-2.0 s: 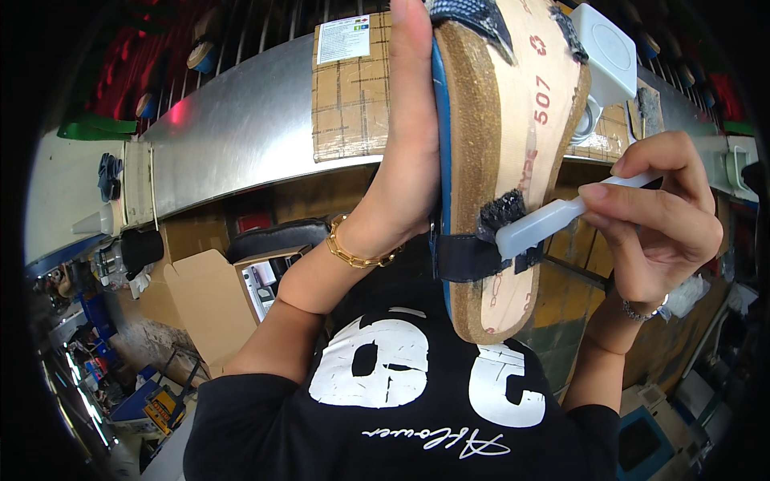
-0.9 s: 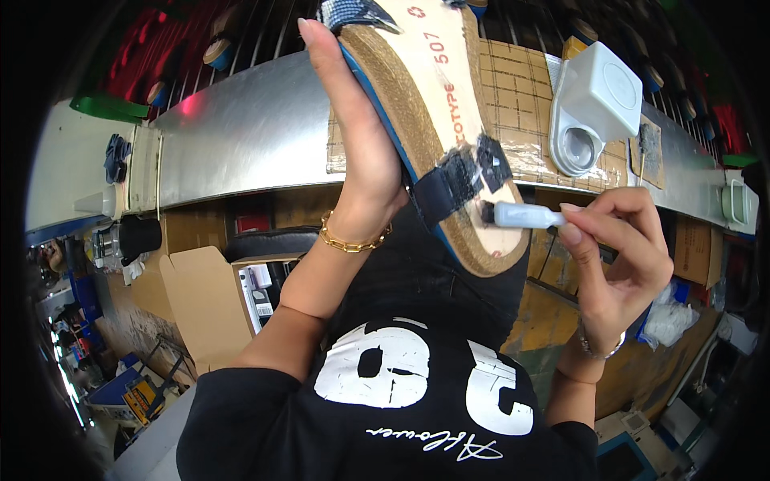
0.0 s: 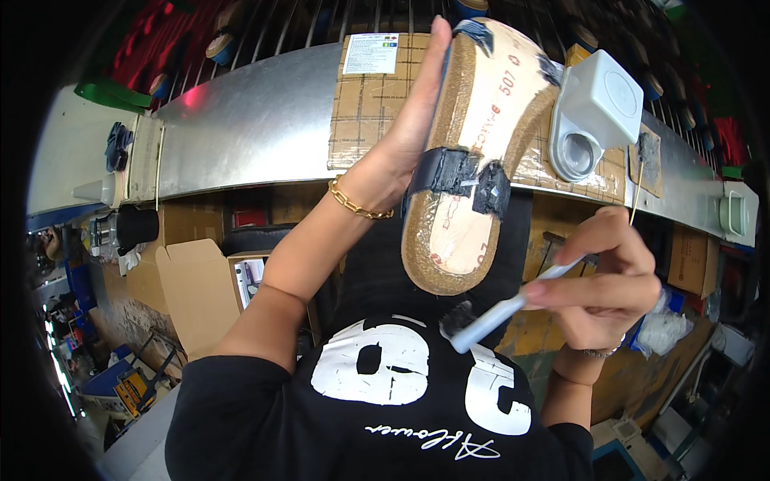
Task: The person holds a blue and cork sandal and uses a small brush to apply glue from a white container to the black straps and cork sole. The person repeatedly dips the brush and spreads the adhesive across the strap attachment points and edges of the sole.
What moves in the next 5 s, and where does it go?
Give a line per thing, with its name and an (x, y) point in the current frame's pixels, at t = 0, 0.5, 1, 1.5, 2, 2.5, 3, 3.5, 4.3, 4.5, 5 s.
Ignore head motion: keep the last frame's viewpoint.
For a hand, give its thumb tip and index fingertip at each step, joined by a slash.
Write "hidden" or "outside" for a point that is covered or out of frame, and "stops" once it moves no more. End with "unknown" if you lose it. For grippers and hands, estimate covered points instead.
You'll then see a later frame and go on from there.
blue and cork sandal: (478, 154) (489, 177) (503, 173) (502, 156) (467, 163) outside (301, 11) stops
blue and cork sandal: hidden hidden outside outside outside outside outside outside (389, 137) (479, 196) (535, 204)
small white brush with black bristles: (511, 307) (522, 251) (602, 169) (500, 211) (543, 114) (613, 161) (605, 170) (601, 170) (606, 181) (667, 172) (640, 159)
left hand: (430, 11)/(524, 62) (476, 34)/(531, 75) (490, 45)/(542, 100) (479, 55)/(531, 100) (442, 68)/(505, 107) outside outside outside (463, 138)/(425, 70) (488, 170)/(471, 97) (519, 190)/(540, 131)
right hand: (532, 286)/(527, 271) (536, 270)/(537, 244) (597, 197)/(573, 181) (510, 229)/(500, 235) (566, 137)/(544, 103) (619, 174)/(601, 183) (609, 177)/(599, 170) (606, 184)/(610, 177) (613, 188)/(609, 184) (658, 185)/(674, 172) (645, 179)/(661, 159)

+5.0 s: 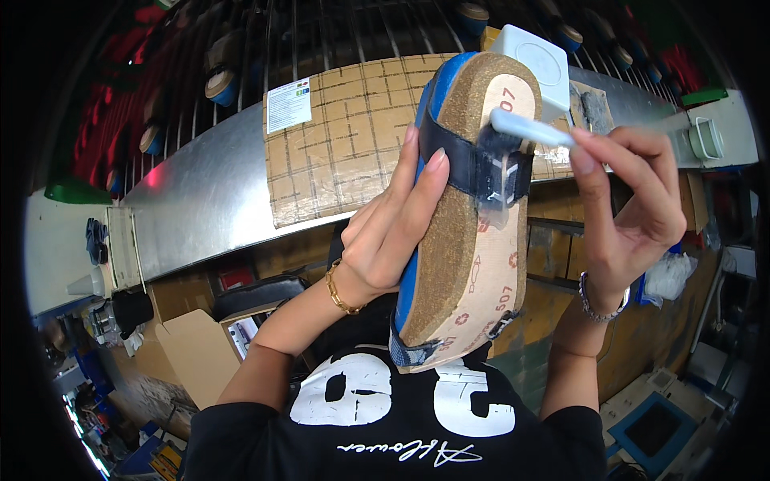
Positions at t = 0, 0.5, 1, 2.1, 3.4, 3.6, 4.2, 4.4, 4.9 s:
blue and cork sandal: (467, 214) (471, 219) (470, 213) (448, 202) (439, 198) (422, 181) (424, 174) (424, 179) (412, 175)
small white brush with black bristles: (556, 137) (569, 175) (575, 149) (540, 221) (521, 104) (503, 166) (496, 232) (485, 294) (467, 261)
left hand: (443, 207)/(432, 149) (440, 211)/(444, 161) (431, 209)/(416, 141) (398, 184)/(388, 133) (434, 161)/(375, 83) (420, 142)/(348, 68) (402, 145)/(337, 63) (394, 145)/(337, 67) (372, 138)/(323, 68)
right hand: (570, 155)/(579, 129) (582, 186)/(588, 159) (574, 183)/(576, 153) (553, 226)/(556, 194) (529, 131)/(529, 108) (524, 173)/(520, 150) (509, 238)/(511, 212) (505, 290)/(499, 261) (476, 296)/(460, 286)

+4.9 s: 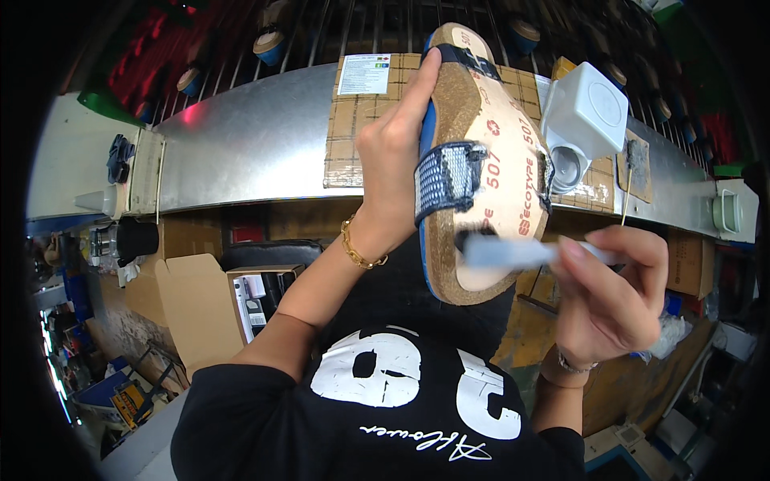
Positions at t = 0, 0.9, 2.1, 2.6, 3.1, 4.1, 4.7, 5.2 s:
blue and cork sandal: (481, 171) (448, 196) (413, 158) (524, 201) (533, 210) (514, 184) (517, 183) (525, 201)
small white brush with black bristles: (535, 253) (530, 272) (578, 198) (585, 199) (605, 209) (580, 183) (630, 195) (597, 181)
left hand: (454, 127)/(434, 49) (470, 157)/(465, 89) (349, 87)/(456, 108) (476, 132)/(542, 165) (499, 173)/(535, 209) (472, 97)/(536, 116) (473, 98)/(540, 141) (486, 95)/(551, 129)
right hand: (528, 289)/(534, 270) (541, 273)/(551, 252) (589, 199)/(579, 202) (591, 208)/(607, 185) (604, 216)/(625, 197) (590, 212)/(606, 192) (617, 211)/(638, 193) (604, 189)/(619, 165)

